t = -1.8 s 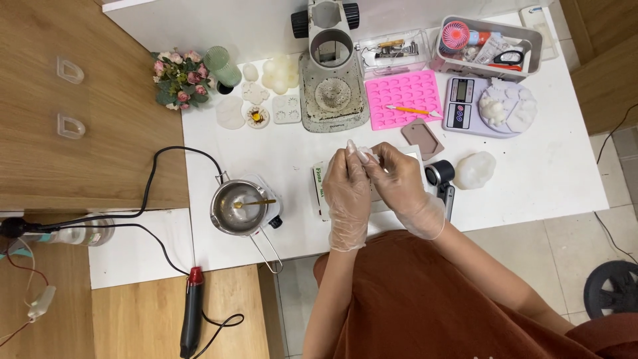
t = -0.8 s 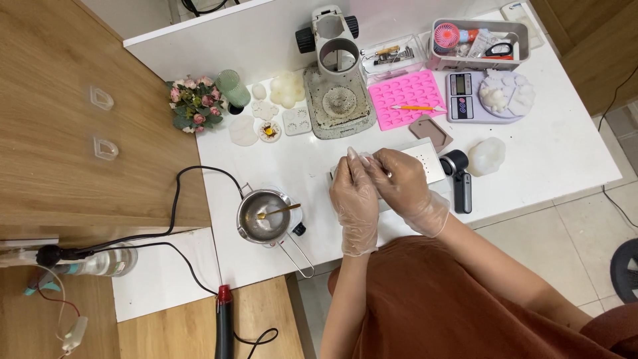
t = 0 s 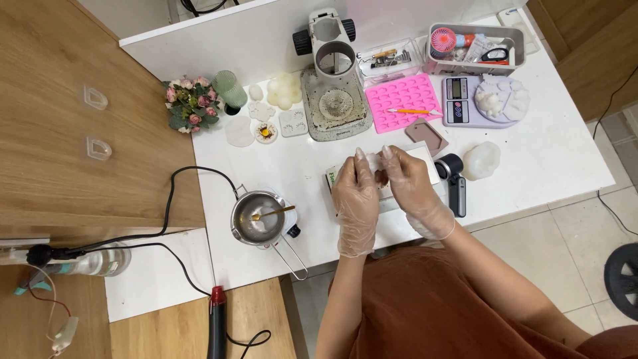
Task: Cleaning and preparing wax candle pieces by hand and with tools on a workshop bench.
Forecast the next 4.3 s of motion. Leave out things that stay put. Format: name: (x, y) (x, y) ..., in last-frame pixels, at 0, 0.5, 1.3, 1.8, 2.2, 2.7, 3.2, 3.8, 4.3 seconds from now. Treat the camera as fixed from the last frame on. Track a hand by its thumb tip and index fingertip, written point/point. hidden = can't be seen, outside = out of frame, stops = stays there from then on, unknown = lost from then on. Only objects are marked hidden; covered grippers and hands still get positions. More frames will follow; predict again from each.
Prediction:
small white wax piece: (374, 161) (402, 151) (417, 156) (416, 164) (419, 165) (411, 165) (413, 169) (410, 163) (417, 162)
left hand: (360, 154)/(368, 171) (394, 141)/(402, 162) (408, 147)/(407, 166) (396, 178)/(406, 198) (387, 194)/(402, 216) (402, 163)/(398, 174) (405, 162)/(405, 177) (404, 157)/(411, 168) (410, 155)/(416, 168)
right hand: (381, 155)/(376, 168) (409, 142)/(399, 160) (419, 152)/(417, 158) (414, 161)/(426, 164) (443, 132)/(448, 148) (413, 172)/(426, 162) (419, 169)/(421, 168) (415, 163)/(422, 165) (422, 163)/(426, 161)

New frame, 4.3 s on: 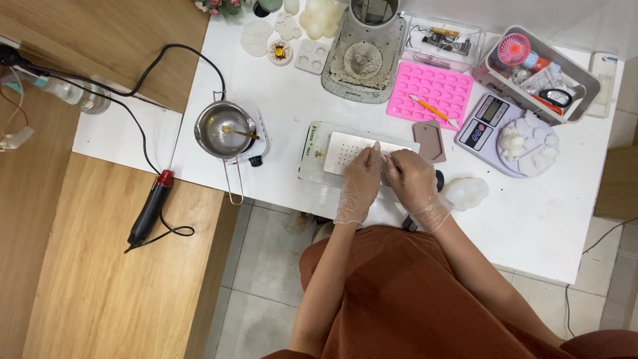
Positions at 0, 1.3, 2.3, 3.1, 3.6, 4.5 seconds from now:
small white wax piece: (384, 157) (369, 166) (355, 155) stops
left hand: (376, 146)/(378, 161) (267, 197)/(280, 205) (251, 161)/(255, 163) (251, 155)/(241, 151) (249, 154)/(244, 154) (264, 167)/(260, 166)
right hand: (384, 159)/(391, 161) (364, 175)/(381, 162) (327, 182)/(332, 179) (311, 194)/(316, 188) (312, 201)/(320, 193) (343, 191)/(358, 184)

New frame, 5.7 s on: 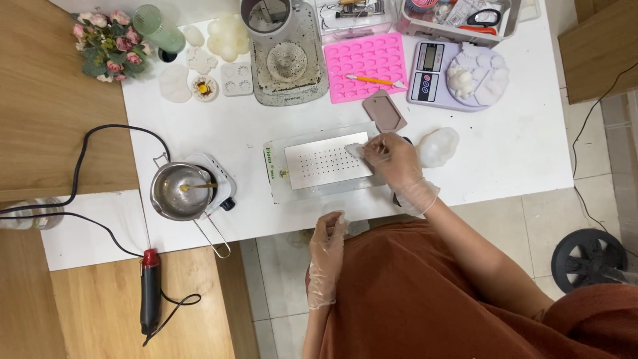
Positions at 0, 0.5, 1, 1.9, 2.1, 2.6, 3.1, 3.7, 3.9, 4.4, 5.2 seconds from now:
small white wax piece: (354, 151) (357, 148) (367, 151) stops
white hexagonal wax tablet: (491, 87) (491, 87) (491, 87) (490, 91) (488, 95) (500, 100) (495, 105) (473, 127) (470, 127) (454, 135) (442, 137)
gray plastic tool bin: (459, 16) (459, 16) (459, 16) (459, 16) (459, 16) (459, 16) (459, 16) (459, 16) (459, 16) outside outside
left hand: (342, 221)/(341, 215) (354, 217)/(352, 209) (384, 213)/(380, 212) (471, 99)/(476, 118) (467, 94)/(479, 120) (481, 107)/(488, 117) (482, 113)/(481, 116) (461, 137)/(463, 143) (458, 139)/(460, 145) (442, 149)/(446, 152) (433, 152)/(436, 157)
right hand: (360, 153)/(369, 153) (365, 151)/(380, 146) (500, 109)/(514, 96) (509, 76)/(514, 79) (503, 73)/(515, 78) (506, 85)/(512, 87) (513, 95)/(508, 98) (502, 89)/(511, 82) (510, 62)/(529, 45) (493, 28)/outside (477, 128)/(524, 73)

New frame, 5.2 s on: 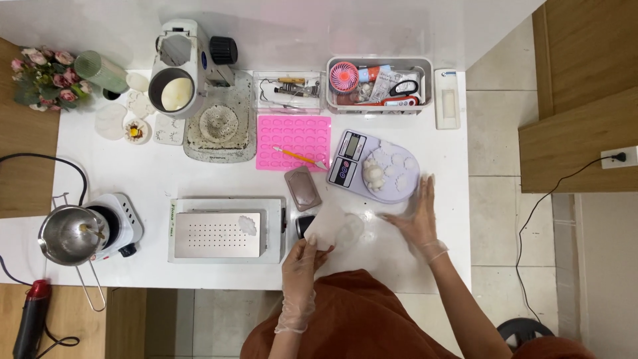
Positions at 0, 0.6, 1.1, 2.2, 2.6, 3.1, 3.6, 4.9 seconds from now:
small white wax piece: hidden hidden hidden hidden (270, 218) (272, 238) (251, 232) (227, 228)
white hexagonal wax tablet: (325, 225) (321, 228) (321, 229) (250, 228) (236, 236) (200, 237) (199, 242) (146, 276)
lavender digital scale: (373, 167) (372, 145) (374, 143) (385, 137) stops
left hand: (312, 239)/(321, 242) (309, 241)/(317, 248) (309, 242)/(317, 249) (242, 250)/(253, 247) (224, 250)/(239, 249) (191, 254)/(205, 247) (191, 260)/(200, 265) (149, 295)/(159, 292)
right hand: (380, 215)/(426, 172) (375, 182)/(419, 138) (380, 179)/(416, 128) (251, 246)/(261, 210) (266, 234)/(268, 218) (263, 246)/(264, 245) (239, 241)/(252, 232) (311, 184)/(325, 182)

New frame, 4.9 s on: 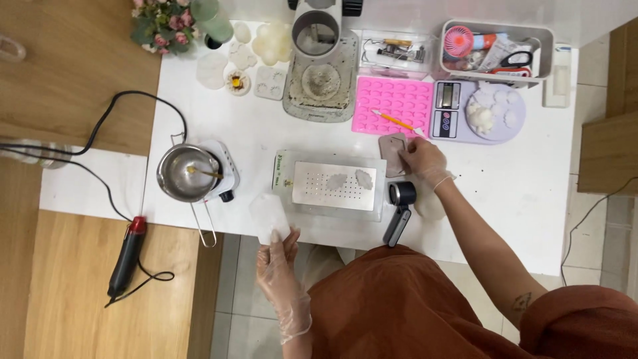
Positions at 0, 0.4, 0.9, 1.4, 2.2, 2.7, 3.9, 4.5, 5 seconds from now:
white hexagonal wax tablet: (269, 217) (263, 218) (251, 214) (263, 200) (315, 185) (310, 177) (305, 168) (323, 180) (314, 181)
brown silicone mold: (395, 155) (382, 147) (293, 170) (295, 184) (295, 176) (295, 176) (294, 173) (274, 180) (274, 180)
left hand: (274, 235)/(280, 234) (266, 234)/(272, 236) (250, 233)/(257, 238) (258, 215)/(266, 223) (300, 209)/(307, 205) (309, 211)/(288, 179) (312, 208)/(297, 185) (319, 211)/(311, 196) (306, 212)/(284, 175)
right hand: (399, 152)/(411, 151) (392, 148)/(398, 151) (298, 183)/(301, 170) (289, 200)/(313, 187) (324, 177)/(331, 173) (317, 169)/(328, 164) (296, 171)/(316, 157) (339, 171)/(331, 162) (317, 179)/(327, 169)

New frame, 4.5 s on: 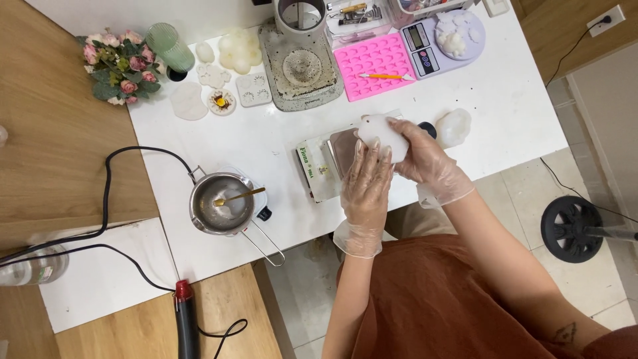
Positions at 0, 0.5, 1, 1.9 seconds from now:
white hexagonal wax tablet: (383, 138) (361, 151) (352, 153) (358, 154)
left hand: (393, 168)/(390, 150) (375, 178)/(337, 154) (369, 179)/(337, 155) (368, 178)/(342, 153)
right hand: (393, 122)/(375, 123) (367, 146)/(368, 135) (363, 152)/(366, 129) (366, 137)/(357, 127)

